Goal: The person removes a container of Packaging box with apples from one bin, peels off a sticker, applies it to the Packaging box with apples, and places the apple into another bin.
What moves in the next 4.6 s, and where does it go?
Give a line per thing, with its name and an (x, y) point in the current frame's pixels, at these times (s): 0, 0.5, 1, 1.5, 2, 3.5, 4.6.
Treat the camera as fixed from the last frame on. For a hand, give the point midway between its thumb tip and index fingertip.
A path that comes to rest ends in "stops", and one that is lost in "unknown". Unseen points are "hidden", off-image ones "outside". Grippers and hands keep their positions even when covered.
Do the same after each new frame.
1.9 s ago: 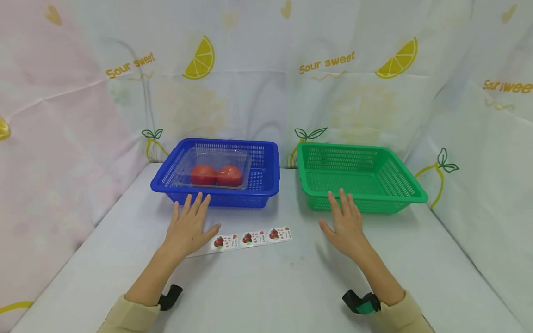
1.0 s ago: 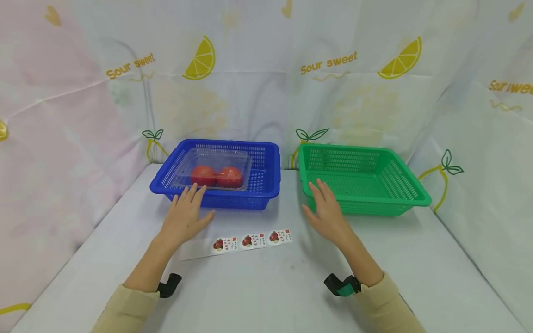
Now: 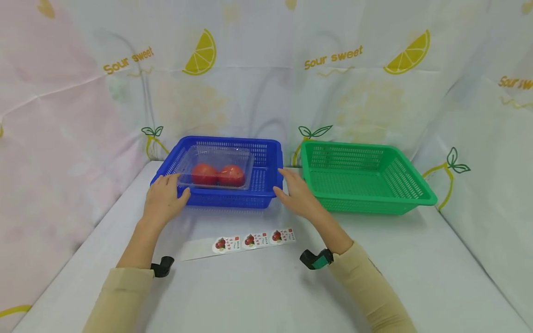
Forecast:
clear plastic box with red apples: (215, 168) (215, 168) (215, 168) (213, 169) (213, 168) (216, 167) (218, 157)
left hand: (177, 182) (164, 177) (152, 175) (152, 179) stops
right hand: (272, 178) (252, 170) (239, 169) (246, 165) (243, 169) (240, 168) (246, 156)

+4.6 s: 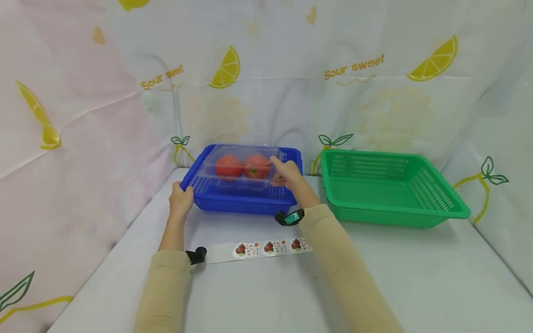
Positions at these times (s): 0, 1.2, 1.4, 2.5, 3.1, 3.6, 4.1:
clear plastic box with red apples: (240, 164) (250, 163) (250, 165) (263, 183) (276, 197) (296, 220) (308, 242)
left hand: (179, 184) (178, 183) (177, 185) (213, 176) (226, 188) (241, 208) (252, 231)
right hand: (266, 163) (282, 162) (283, 163) (300, 183) (317, 200) (341, 227) (353, 249)

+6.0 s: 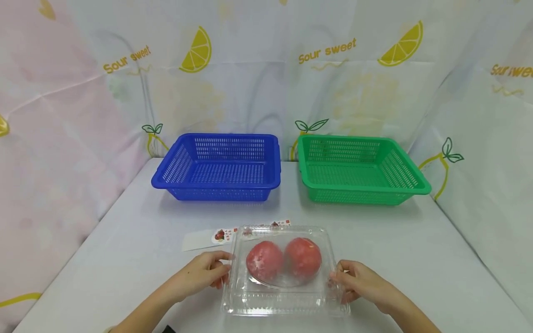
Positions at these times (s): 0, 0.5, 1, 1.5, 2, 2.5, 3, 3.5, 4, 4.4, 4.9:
white sticker backing strip: (236, 234) (236, 234) (236, 234) (236, 234) (236, 234) (237, 236) (240, 225) (247, 213) (264, 210) (280, 213) (277, 220)
fruit label sticker: (225, 235) (225, 235) (225, 235) (225, 235) (225, 235) (226, 239) (231, 227) (252, 211) (266, 214) (279, 217) (296, 221)
left hand: (229, 264) (229, 265) (228, 262) (205, 248) (192, 244) (198, 248) (206, 235) (229, 218) (264, 211) (288, 217) (285, 221)
right hand: (332, 280) (329, 281) (327, 276) (332, 255) (330, 245) (331, 244) (331, 240) (315, 226) (287, 218) (288, 222) (287, 227)

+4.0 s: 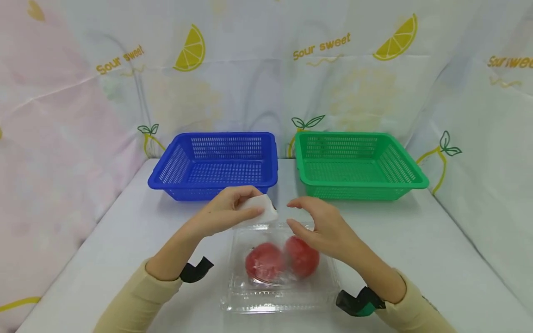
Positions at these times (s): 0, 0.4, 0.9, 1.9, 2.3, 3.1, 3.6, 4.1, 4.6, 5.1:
white sticker backing strip: (261, 209) (278, 212) (274, 219) (265, 222) (258, 215) (236, 206) (222, 225) (263, 214) stops
fruit label sticker: (263, 213) (276, 216) (292, 220) (290, 220) (292, 211) (294, 202) (290, 204) (292, 204) (285, 213) (283, 224)
left hand: (261, 210) (285, 216) (282, 219) (269, 216) (253, 212) (210, 207) (184, 221) (205, 207) (260, 226) (264, 226)
right hand: (284, 216) (285, 221) (284, 225) (292, 222) (299, 212) (308, 205) (305, 206) (305, 208) (299, 215) (294, 226)

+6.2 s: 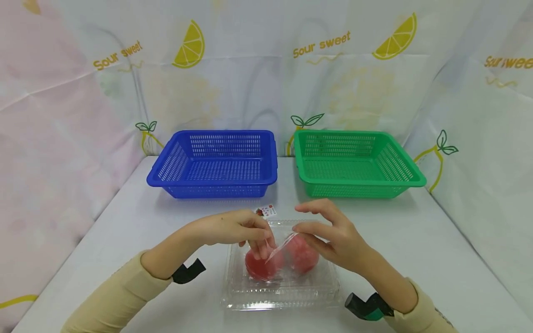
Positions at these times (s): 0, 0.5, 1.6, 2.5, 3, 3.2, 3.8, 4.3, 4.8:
right hand: (294, 233) (293, 239) (291, 250) stops

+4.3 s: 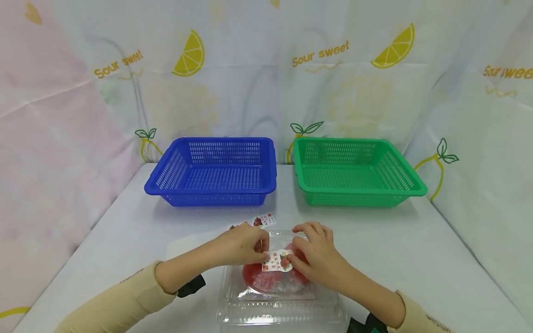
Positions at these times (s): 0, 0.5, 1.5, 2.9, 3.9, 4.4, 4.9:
left hand: (261, 259) (259, 260) (262, 263) (262, 281) (253, 272) (233, 243) (222, 249)
right hand: (288, 257) (288, 257) (286, 258) (282, 277) (300, 270) (323, 241) (324, 251)

